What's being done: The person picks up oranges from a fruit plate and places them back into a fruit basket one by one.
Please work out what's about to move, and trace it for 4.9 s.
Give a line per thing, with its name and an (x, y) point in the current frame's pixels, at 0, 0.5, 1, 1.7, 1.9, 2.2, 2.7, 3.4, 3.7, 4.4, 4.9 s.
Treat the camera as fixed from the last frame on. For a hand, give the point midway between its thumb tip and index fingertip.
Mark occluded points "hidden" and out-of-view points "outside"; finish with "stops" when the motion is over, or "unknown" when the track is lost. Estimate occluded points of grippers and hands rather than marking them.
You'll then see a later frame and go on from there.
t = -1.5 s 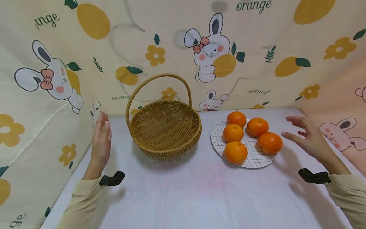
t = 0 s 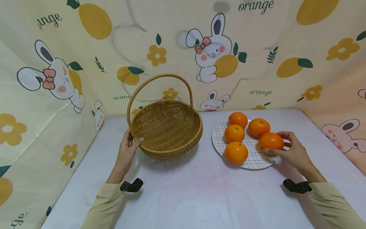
orange: (272, 143) (265, 133) (247, 126) (209, 118) (202, 116) (193, 114) (180, 109) (164, 115) (163, 122) (163, 131) (167, 134)
wicker basket with handle: (168, 128) (168, 129) (169, 129) (174, 130) stops
right hand: (276, 140) (270, 132) (252, 126) (215, 115) (207, 113) (198, 110) (184, 104) (169, 110) (166, 118) (166, 125) (169, 127)

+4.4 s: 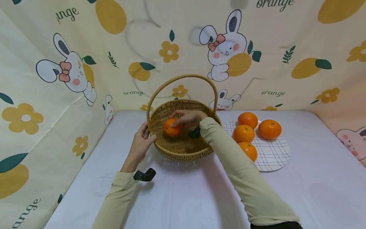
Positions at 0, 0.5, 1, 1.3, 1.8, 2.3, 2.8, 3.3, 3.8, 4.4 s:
orange: (173, 128) (178, 131) (182, 131) (183, 131) (187, 130) stops
orange: (248, 151) (248, 151) (248, 151) (248, 151) (248, 151) (248, 151) (248, 151) (248, 151) (248, 151) (255, 154)
right hand: (175, 123) (178, 125) (182, 124) (182, 123) (180, 118) (180, 111) (196, 103) (236, 113) (249, 139) (251, 148)

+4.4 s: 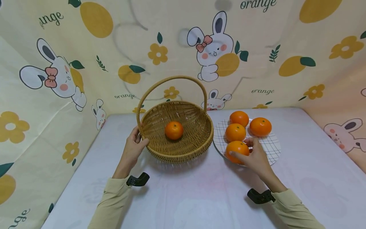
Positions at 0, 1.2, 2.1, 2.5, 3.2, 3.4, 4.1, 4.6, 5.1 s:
orange: (237, 152) (209, 125) (167, 127) (164, 130) (165, 138) (165, 141) (168, 144) (172, 145) (174, 146)
right hand: (242, 146) (213, 121) (168, 126) (166, 128) (167, 137) (168, 139) (170, 141) (175, 141) (173, 135)

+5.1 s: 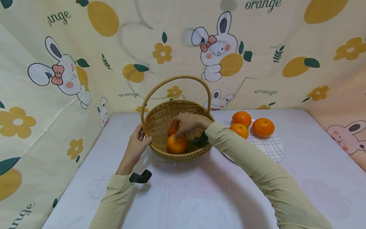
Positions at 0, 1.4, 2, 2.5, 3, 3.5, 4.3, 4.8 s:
orange: (239, 131) (239, 131) (239, 131) (238, 134) (234, 124) (214, 116) (169, 116) (160, 120)
right hand: (176, 134) (231, 107) (244, 127) (242, 130) (238, 121) (219, 112) (172, 113) (163, 117)

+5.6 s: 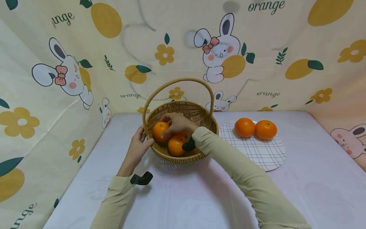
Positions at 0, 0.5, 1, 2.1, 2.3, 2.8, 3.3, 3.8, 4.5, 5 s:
orange: (162, 132) (165, 134) (169, 136) stops
orange: (266, 130) (266, 130) (266, 130) (266, 130) (266, 130) (266, 130) (266, 130) (266, 130) (267, 130) (268, 121)
right hand: (164, 130) (167, 131) (168, 131) (185, 103) (200, 99) (237, 99) (266, 110) (272, 120) (273, 125) (274, 118)

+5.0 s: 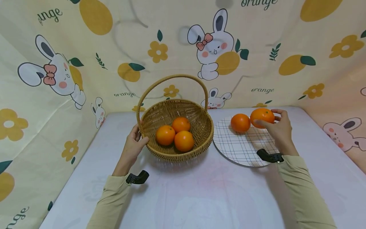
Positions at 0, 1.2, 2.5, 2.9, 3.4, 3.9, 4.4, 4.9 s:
orange: (262, 118) (192, 110) (166, 113) (163, 118) (163, 121) stops
right hand: (268, 114) (197, 107) (169, 111) (167, 116) (167, 119) (167, 116) (172, 98) (216, 88)

